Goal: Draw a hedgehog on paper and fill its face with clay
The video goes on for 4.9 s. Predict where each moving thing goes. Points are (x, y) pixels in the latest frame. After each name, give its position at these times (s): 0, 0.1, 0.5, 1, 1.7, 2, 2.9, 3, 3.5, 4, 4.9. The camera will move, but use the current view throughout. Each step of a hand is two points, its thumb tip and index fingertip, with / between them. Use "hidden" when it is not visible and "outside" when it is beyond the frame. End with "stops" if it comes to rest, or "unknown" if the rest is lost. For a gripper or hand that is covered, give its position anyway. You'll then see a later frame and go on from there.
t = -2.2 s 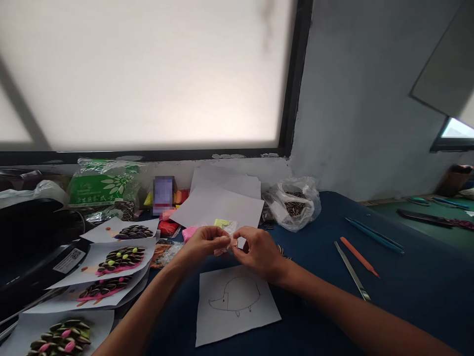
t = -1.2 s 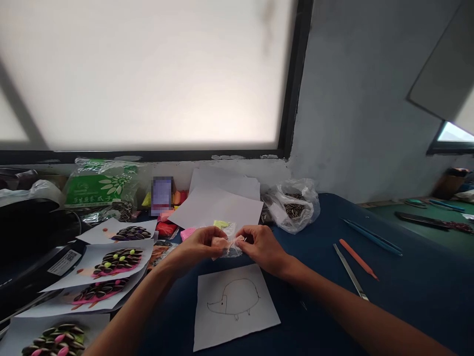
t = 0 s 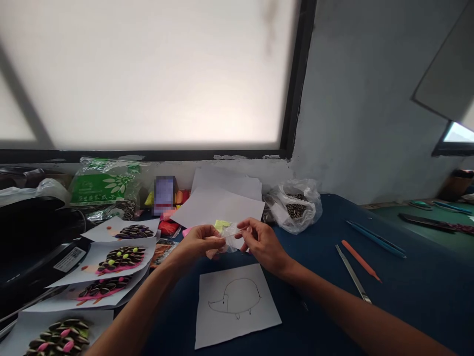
small clear bag of peach clay: (224, 243) (223, 244) (226, 246) (222, 246) (219, 250) (218, 249) (199, 249) (197, 249) (186, 249) stops
small piece of peach clay: hidden hidden hidden hidden hidden hidden (244, 234) (245, 232) (233, 239) (231, 246) (227, 257)
left hand: (231, 240)/(219, 241) (231, 239)/(220, 240) (235, 243)/(232, 242) (230, 236)/(223, 241) (234, 231)/(227, 244) (229, 228)/(225, 240) (205, 238)/(206, 243) (204, 238)/(205, 242) (233, 229)/(231, 234) (237, 235)/(236, 239) (234, 255)/(224, 267)
right hand: (243, 231)/(235, 231) (245, 234)/(234, 234) (243, 238)/(235, 237) (242, 220)/(243, 235) (231, 243)/(234, 255) (231, 242)/(233, 254) (247, 238)/(243, 233) (248, 237)/(244, 232) (234, 237)/(235, 232) (226, 246)/(225, 242) (229, 251)/(229, 264)

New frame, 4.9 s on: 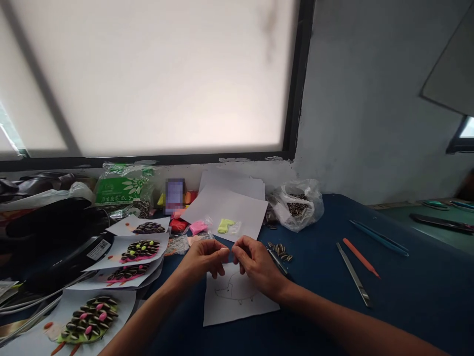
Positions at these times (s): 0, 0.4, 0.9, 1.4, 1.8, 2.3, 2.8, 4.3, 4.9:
small piece of peach clay: (230, 251) (228, 252) (229, 257) (232, 258) (231, 259) (227, 265) (223, 265) (227, 264) (230, 266)
left hand: (236, 249)/(228, 260) (234, 248)/(232, 246) (236, 255)/(231, 259) (236, 255)/(229, 264) (237, 258)/(232, 259) (237, 267)/(228, 267) (235, 269)/(227, 273) (237, 265)/(226, 265) (235, 263)/(231, 273)
right hand: (232, 246)/(232, 257) (229, 246)/(227, 256) (229, 249)/(231, 262) (229, 255)/(232, 268) (227, 259)/(230, 268) (227, 259)/(228, 271) (227, 268)/(216, 272) (228, 259)/(224, 261) (228, 267)/(225, 271)

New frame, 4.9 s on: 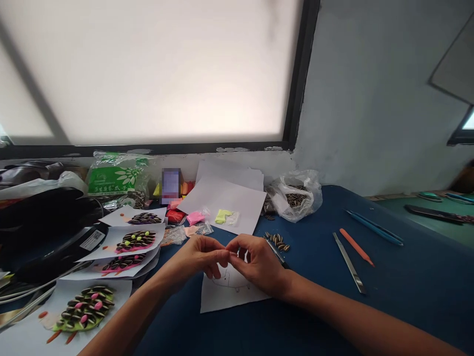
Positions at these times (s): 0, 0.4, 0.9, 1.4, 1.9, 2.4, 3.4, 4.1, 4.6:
small clear bag of peach clay: (196, 230) (196, 230) (196, 230) (200, 229) (203, 228) (205, 228) (221, 230) (223, 228) (219, 233)
small piece of peach clay: (228, 253) (233, 253) (241, 241) (237, 221) (222, 219) hidden hidden hidden hidden
left hand: (233, 250)/(229, 261) (237, 249)/(231, 263) (230, 232)/(224, 240) (226, 208)/(223, 214) (225, 213)/(227, 208) (196, 229)/(201, 219) (227, 220)/(221, 228) (228, 220)/(220, 233) (223, 223)/(221, 230)
right hand: (226, 255)/(223, 258) (236, 256)/(232, 259) (245, 243)/(243, 252) (234, 221)/(235, 229) (223, 218)/(223, 223) (230, 229)/(223, 233) (223, 222)/(225, 228) (225, 217)/(220, 215) (224, 225)/(220, 230)

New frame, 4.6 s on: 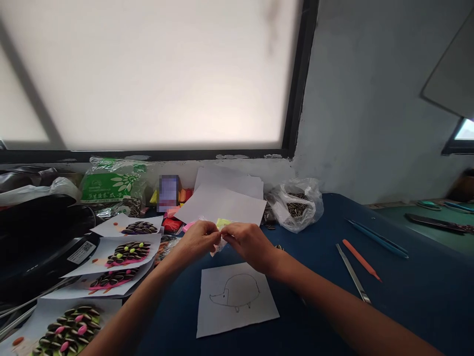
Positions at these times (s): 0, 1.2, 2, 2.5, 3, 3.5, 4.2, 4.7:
small clear bag of peach clay: (218, 246) (223, 242) (219, 247) (218, 246) (214, 246) (211, 247) (208, 255) (208, 253)
left hand: (222, 235)/(219, 243) (226, 234)/(224, 242) (228, 232)/(224, 239) (235, 228)/(224, 239) (229, 229)/(224, 235) (227, 230)/(219, 240) (226, 239)/(216, 247) (222, 235)/(219, 240)
right hand: (223, 237)/(218, 242) (227, 237)/(230, 238) (223, 241)/(230, 238) (225, 245)/(230, 241) (229, 238)/(232, 238) (222, 241)/(225, 246) (220, 250)/(223, 258) (222, 245)/(225, 255)

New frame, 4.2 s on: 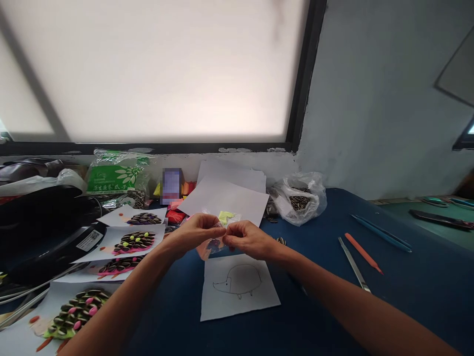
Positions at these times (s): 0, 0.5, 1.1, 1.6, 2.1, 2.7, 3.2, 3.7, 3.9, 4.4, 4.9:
small clear bag of peach clay: (212, 245) (211, 244) (197, 242) (184, 240) stops
small piece of peach clay: hidden hidden (223, 232) (229, 243) (229, 249) (227, 247) (228, 249) (228, 246) (229, 248) (227, 251) (223, 257)
left hand: (229, 230)/(219, 238) (225, 227)/(222, 231) (216, 227)/(218, 232) (236, 240)/(236, 247) (238, 250)/(233, 254) (234, 246)/(231, 252) (236, 248)/(232, 254) (235, 245)/(232, 252) (238, 251)/(233, 246) (233, 247)/(226, 255) (222, 259)/(220, 257)
right hand: (223, 241)/(226, 248) (225, 237)/(228, 246) (222, 231)/(226, 234) (227, 245)/(226, 245) (227, 245)/(227, 248) (226, 245)/(226, 252) (227, 245)/(225, 254) (228, 245)/(230, 254) (228, 243)/(228, 257) (229, 246)/(228, 257) (226, 252)/(226, 264)

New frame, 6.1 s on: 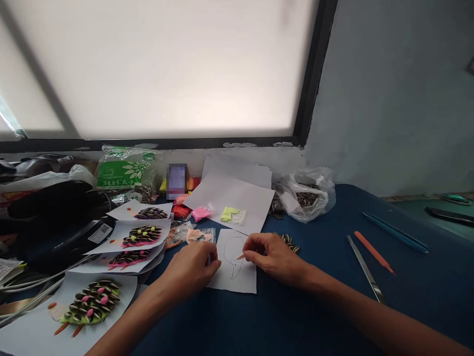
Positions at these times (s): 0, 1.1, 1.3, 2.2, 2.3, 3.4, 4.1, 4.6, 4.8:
small piece of peach clay: (241, 257) (238, 248) (237, 247) (240, 253) (240, 253) (238, 261) (245, 266) stops
left hand: (218, 262)/(215, 267) (242, 252)/(237, 258) (242, 249)/(238, 258) (218, 231)/(222, 237) (224, 233)/(219, 239) (217, 262)/(210, 261) (220, 272)/(213, 270) (217, 237)/(218, 242) (222, 244)/(229, 232)
right hand: (245, 253)/(243, 259) (238, 251)/(231, 251) (239, 250)/(235, 254) (246, 257)/(232, 252) (244, 256)/(234, 255) (240, 259)/(243, 264) (250, 268)/(246, 271) (251, 271)/(247, 274) (250, 271)/(247, 275)

